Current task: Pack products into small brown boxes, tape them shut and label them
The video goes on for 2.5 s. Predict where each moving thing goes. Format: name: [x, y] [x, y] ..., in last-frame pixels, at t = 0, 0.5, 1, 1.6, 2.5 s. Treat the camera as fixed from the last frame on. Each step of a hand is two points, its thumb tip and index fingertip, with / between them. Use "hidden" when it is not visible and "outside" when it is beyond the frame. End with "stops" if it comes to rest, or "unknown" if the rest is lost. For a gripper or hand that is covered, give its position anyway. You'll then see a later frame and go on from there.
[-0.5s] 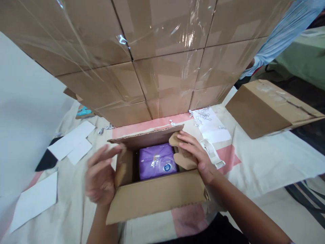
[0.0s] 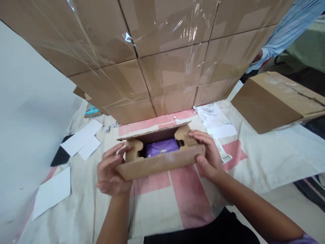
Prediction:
left hand: [103, 177]/[120, 155] [142, 167]/[147, 154] [169, 174]/[166, 160] [226, 162]/[221, 139] [232, 162]/[217, 135]
right hand: [198, 159]/[196, 138] [195, 152]/[183, 145] [241, 145]/[222, 144] [224, 144]/[221, 155] [233, 168]/[234, 179]

